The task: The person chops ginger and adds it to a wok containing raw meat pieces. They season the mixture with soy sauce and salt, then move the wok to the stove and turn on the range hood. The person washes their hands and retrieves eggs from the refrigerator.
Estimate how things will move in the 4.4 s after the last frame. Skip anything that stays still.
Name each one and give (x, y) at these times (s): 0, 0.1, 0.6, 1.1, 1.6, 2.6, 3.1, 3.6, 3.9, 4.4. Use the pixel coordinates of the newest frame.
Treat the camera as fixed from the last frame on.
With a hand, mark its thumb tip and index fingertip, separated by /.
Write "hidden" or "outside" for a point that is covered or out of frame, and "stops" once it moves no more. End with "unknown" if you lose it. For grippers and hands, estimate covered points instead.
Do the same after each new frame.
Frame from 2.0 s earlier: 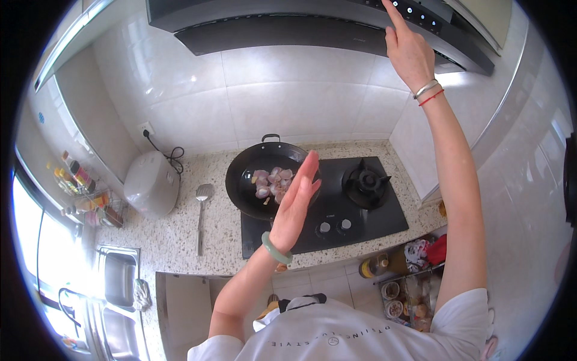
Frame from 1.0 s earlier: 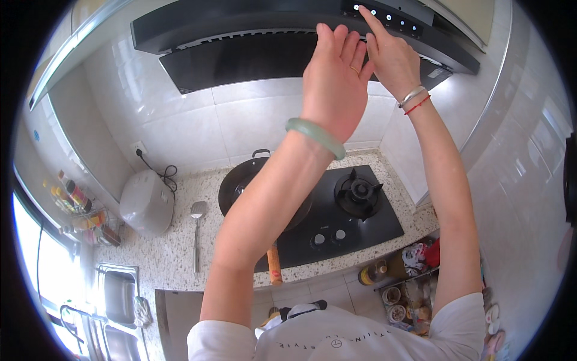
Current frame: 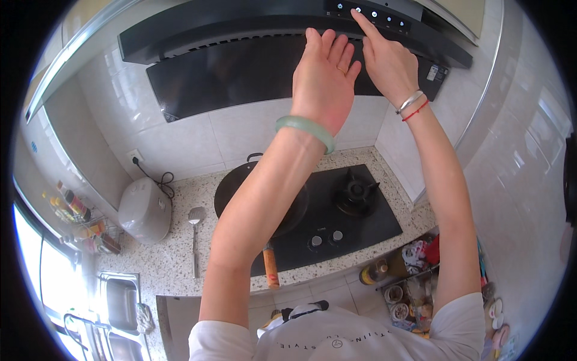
right hand: (369, 46)/(358, 15) (375, 49)/(366, 19) (404, 57)/(403, 31) (406, 54)/(405, 27) (403, 60)/(402, 23) (321, 217)/(322, 217) (304, 235)/(306, 240) (314, 230)/(324, 232) (318, 234)/(328, 234) (318, 239)/(322, 235)

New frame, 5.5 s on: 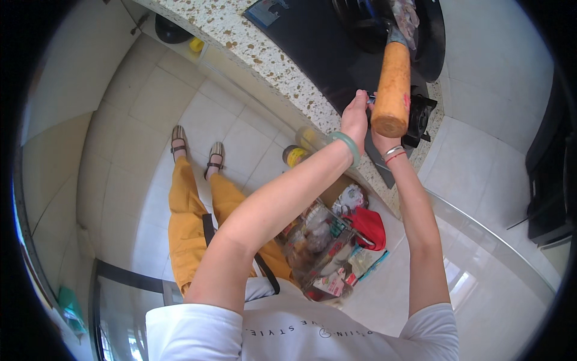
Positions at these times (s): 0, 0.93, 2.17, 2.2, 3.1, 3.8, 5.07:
black wok with wooden handle: (408, 23) (408, 23) (408, 23) (408, 23) (431, 4) outside hidden
left hand: (356, 91)/(366, 94) (363, 90)/(365, 91) (353, 78)/(354, 72) (349, 71)/(350, 66) (368, 31)/(369, 28) unknown
right hand: (372, 106)/(377, 95) (370, 104)/(376, 95) (395, 89)/(388, 83) (403, 84)/(386, 79) (386, 35)/(354, 37) outside unknown

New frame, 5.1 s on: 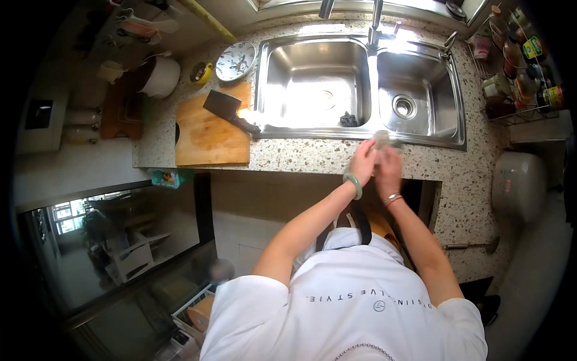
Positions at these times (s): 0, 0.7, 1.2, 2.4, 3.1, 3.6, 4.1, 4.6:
white bowl with deer pattern: (235, 61) (235, 61) (235, 61) (327, 49) (332, 53) (324, 56) (329, 63) (325, 66)
chrome faucet lever: (395, 31) (395, 31) (395, 31) (407, 40) (398, 30) stops
left hand: (375, 150)/(372, 140) (336, 114)/(340, 112) (254, 72)/(267, 77) (313, 69)/(316, 65) (314, 72)/(316, 67) (306, 76)/(309, 69) (310, 82)/(313, 77) (311, 83)/(314, 80)
right hand: (390, 158)/(393, 146) (361, 145)/(360, 133) (296, 99)/(295, 103) (409, 33)/(411, 39) (321, 72)/(321, 61) (313, 76)/(311, 65) (315, 81)/(316, 72) (350, 79)/(354, 70)

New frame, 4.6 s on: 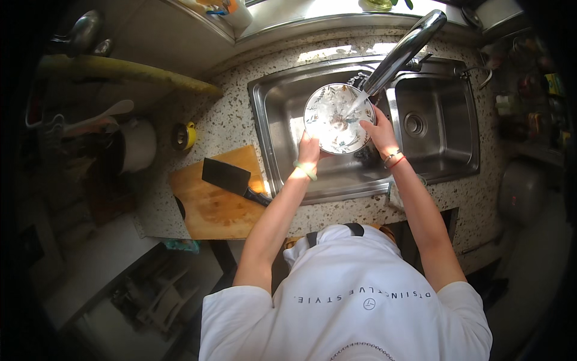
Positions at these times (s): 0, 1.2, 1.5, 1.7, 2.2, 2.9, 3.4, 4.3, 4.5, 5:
white bowl with deer pattern: (339, 118) (322, 156) (316, 161) (313, 152) (239, 199) (227, 213) stops
left hand: (318, 129)/(319, 121) (317, 132)/(309, 137) (308, 138)/(299, 139) (294, 153)/(291, 136) (206, 187)/(216, 182) (204, 195)/(208, 192) (297, 128)/(303, 120) (341, 130)/(337, 123) (324, 118)/(328, 118) (335, 114)/(340, 115)
right hand: (365, 122)/(366, 107) (336, 164)/(324, 164) (333, 164)/(321, 161) (334, 160)/(328, 153) (272, 192)/(268, 191) (252, 211)/(250, 211) (352, 109)/(343, 107) (353, 112)/(348, 119) (397, 89)/(387, 87) (435, 53)/(430, 47)

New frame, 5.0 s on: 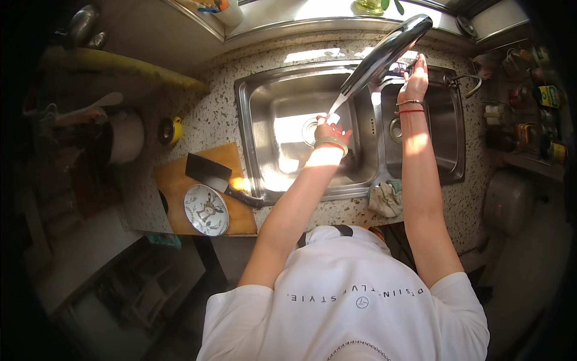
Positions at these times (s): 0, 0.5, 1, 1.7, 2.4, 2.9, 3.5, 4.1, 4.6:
grey-green dishcloth: (385, 199) (385, 199) (385, 166) (382, 100) (392, 88) (415, 56) (408, 48) (374, 48) (338, 50)
left hand: (319, 116)/(324, 116) (334, 113)/(334, 114) (339, 130)/(327, 130) (342, 125)/(344, 125) (390, 96)/(388, 90) (390, 92)/(391, 86) (375, 63)/(375, 59) (379, 62)/(383, 58) (325, 54)/(333, 51)
right hand: (424, 59)/(419, 52) (393, 131)/(395, 125) (384, 171)/(394, 159) (391, 93)/(393, 93) (388, 95)/(393, 82) (429, 49)/(418, 49) (429, 53)/(405, 54) (415, 100)/(403, 98) (323, 67)/(325, 54)

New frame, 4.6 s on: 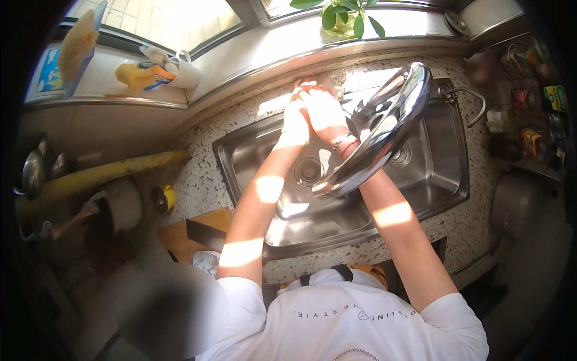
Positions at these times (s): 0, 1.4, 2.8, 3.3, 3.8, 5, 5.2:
grey-green dishcloth: (316, 90) (264, 138) (364, 189) (363, 147) (405, 124) (426, 26) (403, 26)
left hand: (303, 92)/(311, 86) (266, 150)/(269, 133) (364, 200)/(369, 183) (362, 157)/(367, 144) (397, 157)/(400, 136) (359, 93)/(370, 77) (363, 97)/(369, 78)
right hand: (303, 110)/(302, 94) (266, 165)/(261, 145) (369, 199)/(375, 182) (366, 152)/(374, 142) (402, 130)/(407, 121) (421, 25)/(431, 16) (403, 29)/(399, 16)

